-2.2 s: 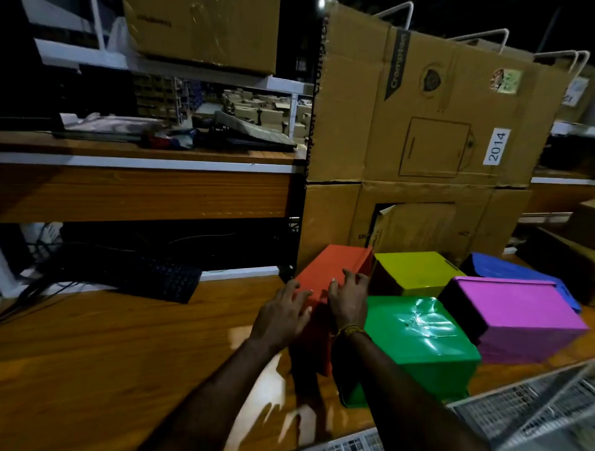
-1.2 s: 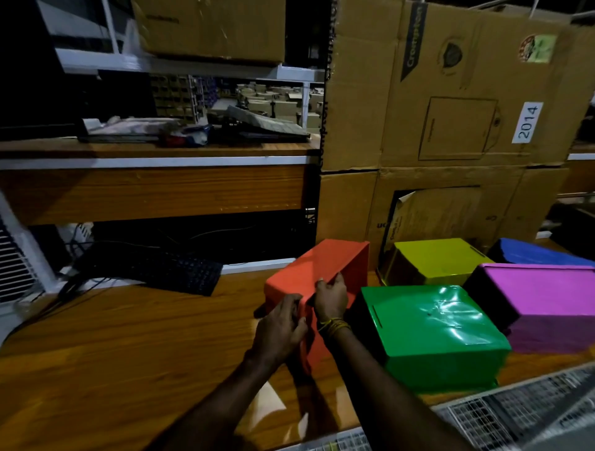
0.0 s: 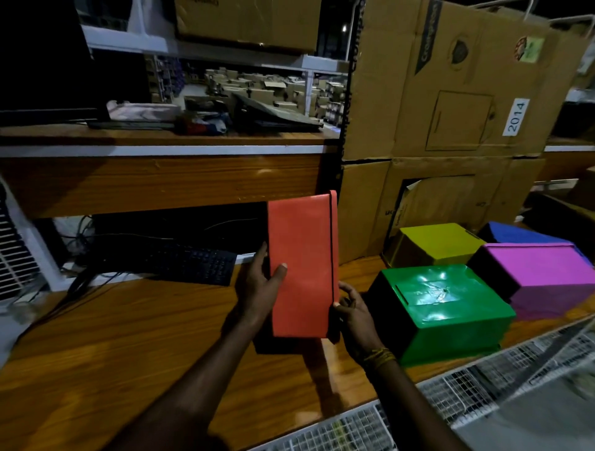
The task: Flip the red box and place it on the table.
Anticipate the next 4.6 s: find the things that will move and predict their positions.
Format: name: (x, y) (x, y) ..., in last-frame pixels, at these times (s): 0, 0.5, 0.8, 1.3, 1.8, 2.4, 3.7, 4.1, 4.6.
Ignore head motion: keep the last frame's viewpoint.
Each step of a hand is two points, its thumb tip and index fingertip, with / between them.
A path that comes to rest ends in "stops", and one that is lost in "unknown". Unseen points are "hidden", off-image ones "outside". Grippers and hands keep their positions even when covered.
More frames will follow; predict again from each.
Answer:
red plastic box: (303, 267) (301, 284) (312, 270) (331, 268) (315, 274) (278, 301) (254, 299) (244, 306) (246, 313)
left hand: (286, 262)/(269, 242) (289, 240)/(286, 232) (329, 260)/(315, 249) (330, 264)/(318, 246) (289, 245)/(276, 235) (273, 310)/(259, 307) (231, 324)/(240, 317) (251, 332)/(255, 326) (258, 338)/(263, 328)
right hand: (337, 305)/(334, 286) (344, 307)/(340, 294) (346, 268)/(340, 262) (345, 242)/(351, 229) (333, 238)/(335, 238) (309, 302)/(306, 292) (273, 352)/(275, 347) (280, 351)/(278, 331) (285, 332)/(284, 325)

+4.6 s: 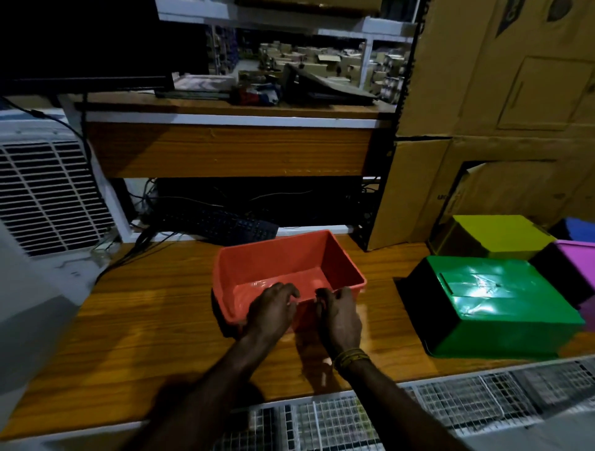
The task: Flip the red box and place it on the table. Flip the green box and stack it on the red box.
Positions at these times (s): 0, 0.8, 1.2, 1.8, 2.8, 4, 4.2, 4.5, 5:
red plastic box: (284, 279) (296, 292) (283, 295) (201, 295) (155, 297) stops
green plastic box: (491, 305) (491, 305) (491, 305) (491, 305) (491, 305) (469, 310) (458, 312) (416, 313) (373, 305)
left hand: (294, 303)/(299, 295) (277, 297)/(273, 282) (261, 305)/(256, 296) (144, 314)/(143, 304) (252, 281)/(254, 264) (447, 274)/(436, 262) (428, 279)/(422, 263) (393, 277)/(380, 265) (341, 288)/(337, 270)
right hand: (320, 302)/(320, 296) (349, 291)/(351, 277) (308, 311)/(314, 294) (197, 312)/(208, 302) (278, 293)/(290, 274) (473, 310)/(498, 304) (461, 316)/(486, 308) (425, 319)/(456, 304) (399, 318)/(415, 316)

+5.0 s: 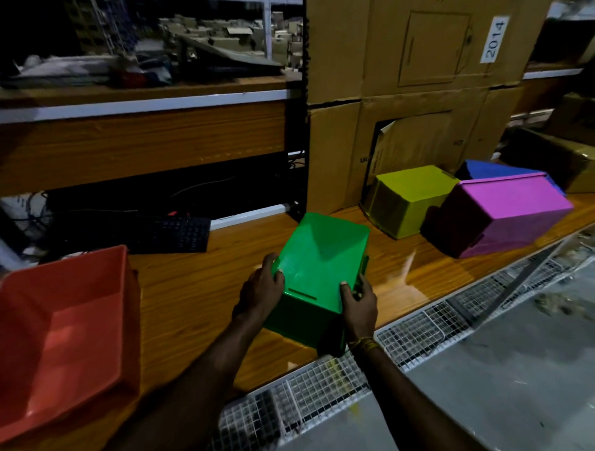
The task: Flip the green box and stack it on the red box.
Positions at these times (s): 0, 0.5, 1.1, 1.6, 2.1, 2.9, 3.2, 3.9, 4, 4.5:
green plastic box: (318, 277) (299, 265) (307, 227) (294, 215) (299, 223) (300, 255) (295, 257) (292, 254) stops
left hand: (280, 269)/(273, 252) (271, 237)/(260, 226) (276, 219)/(264, 191) (230, 179)/(241, 188) (248, 205)/(236, 194) (260, 260)/(259, 229) (262, 265)/(263, 237) (290, 267)/(281, 252) (288, 266)/(278, 253) (285, 269)/(275, 261)
right hand: (340, 284)/(354, 278) (341, 249)/(343, 242) (348, 210)/(357, 200) (332, 208)/(333, 164) (352, 189)/(354, 180) (350, 242)/(351, 212) (344, 249)/(343, 225) (327, 267)/(328, 251) (326, 266)/(328, 250) (321, 264)/(324, 248)

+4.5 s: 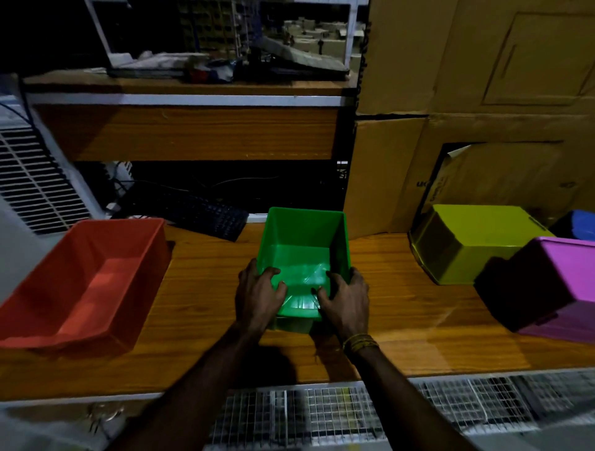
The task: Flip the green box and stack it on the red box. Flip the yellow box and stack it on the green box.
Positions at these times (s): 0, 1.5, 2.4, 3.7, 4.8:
green plastic box: (303, 265) outside (29, 283) hidden hidden
yellow plastic box: (476, 242) (476, 242) (476, 242) (470, 246) (391, 255)
left hand: (282, 282)/(277, 270) outside (87, 263)/(84, 250) (427, 248)/(426, 225) (374, 249)/(373, 242)
right hand: (321, 287)/(333, 271) (33, 273)/(48, 253) (114, 294)/(145, 271) (442, 247)/(473, 228) (376, 277)/(391, 248)

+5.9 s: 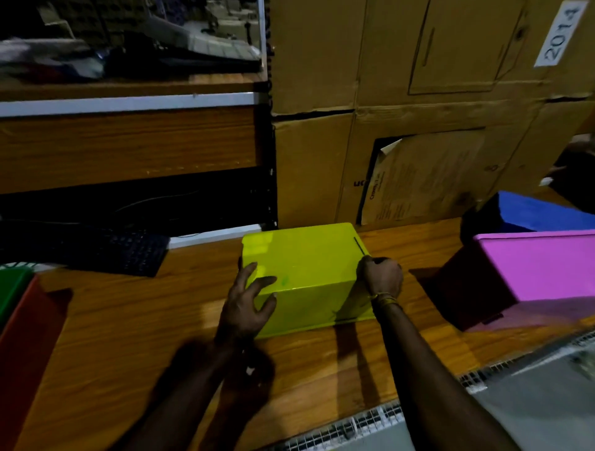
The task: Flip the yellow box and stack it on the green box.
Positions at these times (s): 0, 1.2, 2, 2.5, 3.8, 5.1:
yellow plastic box: (305, 277) (128, 421) (126, 412) (82, 433) outside (151, 427)
left hand: (273, 295)/(274, 279) (214, 371)/(184, 342) (202, 356)/(200, 333) (205, 318)/(193, 287) (177, 322)/(157, 291) (183, 372)/(172, 341)
right hand: (366, 257)/(368, 267) (281, 333)/(306, 306) (222, 320)/(238, 279) (219, 337)/(229, 295) (191, 367)/(195, 336) (255, 346)/(270, 300)

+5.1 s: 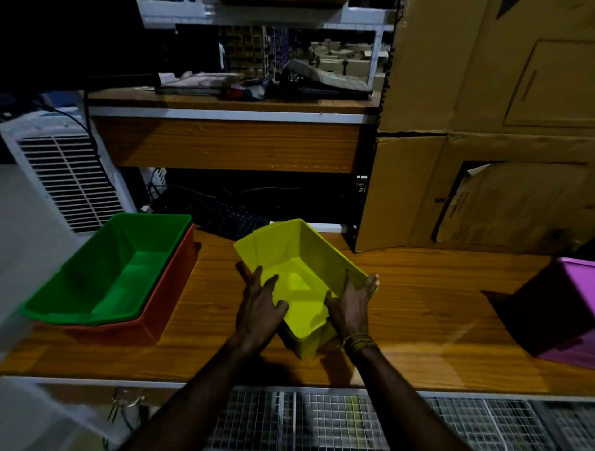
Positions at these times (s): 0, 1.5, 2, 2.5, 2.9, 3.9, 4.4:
yellow plastic box: (302, 282) (314, 282) (324, 287) (327, 291) (308, 305) (95, 198) (55, 231)
left hand: (284, 300)/(279, 279) (325, 296)/(328, 284) (306, 295)/(300, 269) (289, 295)/(272, 268) (271, 315)/(274, 297) (40, 223)/(53, 213) outside/(14, 239)
right hand: (337, 298)/(352, 269) (357, 294)/(358, 284) (362, 291)/(359, 276) (345, 316)/(356, 296) (319, 328)/(335, 311) (132, 237)/(146, 222) (85, 252)/(102, 240)

